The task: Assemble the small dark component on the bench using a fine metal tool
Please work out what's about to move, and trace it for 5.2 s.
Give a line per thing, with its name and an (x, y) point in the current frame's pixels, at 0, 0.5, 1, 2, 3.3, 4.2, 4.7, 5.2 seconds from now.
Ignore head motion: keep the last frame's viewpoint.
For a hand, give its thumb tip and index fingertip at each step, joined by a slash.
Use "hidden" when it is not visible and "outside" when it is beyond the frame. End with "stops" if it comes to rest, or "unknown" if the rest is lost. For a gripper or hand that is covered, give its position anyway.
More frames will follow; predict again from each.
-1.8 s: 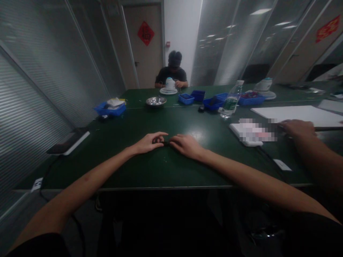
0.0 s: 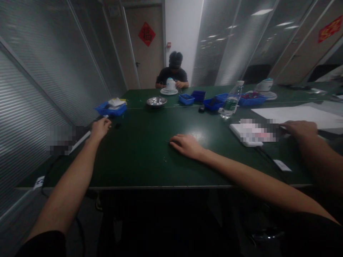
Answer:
small dark component: (118, 126) (118, 126) (118, 126) (118, 127) hidden (154, 137) stops
black smartphone: (69, 141) (69, 141) (69, 141) (69, 141) (69, 141) (69, 141) (67, 141) (78, 131)
left hand: (111, 124)/(112, 123) (113, 124)/(114, 122) (116, 122)/(115, 121) (119, 124)/(118, 123) (121, 126)/(120, 127) (105, 132)/(101, 123) (72, 145)/(63, 151) (81, 137)/(69, 137)

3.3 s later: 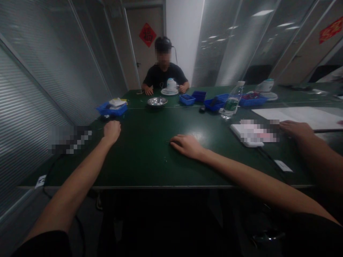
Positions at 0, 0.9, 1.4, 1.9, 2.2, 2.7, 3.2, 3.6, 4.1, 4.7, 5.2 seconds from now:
small dark component: hidden (155, 137) (155, 137) (155, 137) (155, 137) (155, 137) (155, 137) (155, 137) (162, 141) stops
black smartphone: (70, 140) (70, 140) (69, 141) (79, 131) (114, 124) (127, 115) (130, 113) (133, 111) hidden hidden hidden
left hand: (121, 127)/(120, 127) (106, 132)/(102, 123) (73, 145)/(64, 151) (82, 137)/(70, 137) (114, 128)/(104, 126) (131, 120)/(120, 116) unknown

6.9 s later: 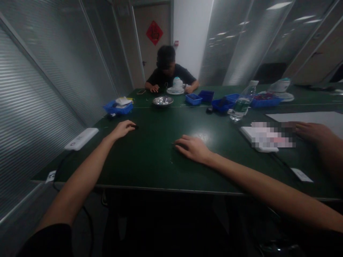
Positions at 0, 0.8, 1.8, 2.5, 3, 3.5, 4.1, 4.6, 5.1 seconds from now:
small dark component: (135, 127) (129, 126) (129, 126) (131, 127) (135, 128) (165, 143) (171, 146) stops
left hand: (135, 129)/(137, 126) (126, 125)/(123, 124) (128, 123)/(127, 121) (130, 127)/(130, 124) (135, 129)/(135, 127) (164, 143)/(166, 141) (171, 148)/(173, 145) (170, 146)/(173, 142) (170, 146)/(172, 142)

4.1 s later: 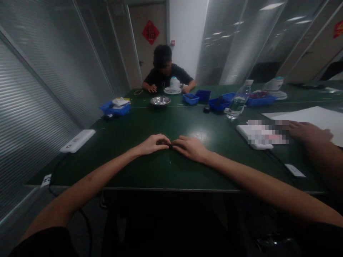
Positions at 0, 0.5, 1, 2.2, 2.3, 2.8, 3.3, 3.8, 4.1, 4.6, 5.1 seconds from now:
small dark component: (169, 146) (170, 144) (169, 143) (113, 125) stops
left hand: (169, 148)/(171, 145) (168, 146)/(171, 142) (168, 146)/(169, 142) (111, 129)/(108, 130) unknown

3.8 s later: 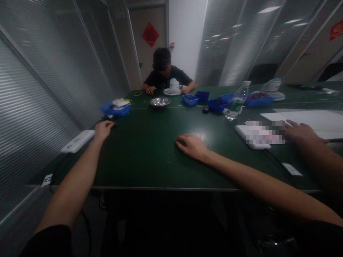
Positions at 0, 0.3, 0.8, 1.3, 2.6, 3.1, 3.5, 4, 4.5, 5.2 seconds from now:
small dark component: (114, 126) (114, 126) (114, 127) (115, 127) (115, 126) (114, 127) (132, 131) (162, 139) (166, 141) (170, 144)
left hand: (112, 125)/(114, 124) (112, 124)/(113, 123) (113, 126)/(113, 125) (113, 125)/(113, 124) (112, 126)/(113, 124) (112, 127)/(113, 125) (114, 128)/(116, 127) (158, 139)/(161, 139) (164, 143)/(167, 140) (169, 146)/(172, 142)

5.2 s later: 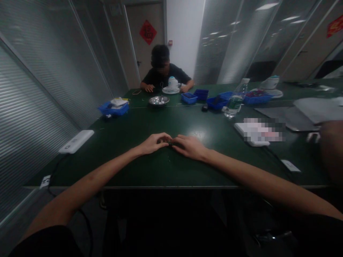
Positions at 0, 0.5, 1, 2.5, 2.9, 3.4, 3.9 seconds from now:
small dark component: (170, 143) (165, 137) (164, 171) (119, 126) stops
left hand: (169, 145)/(172, 141) (164, 139)/(168, 134) (161, 173)/(167, 170) (122, 129)/(121, 130) (115, 126)/(115, 125) stops

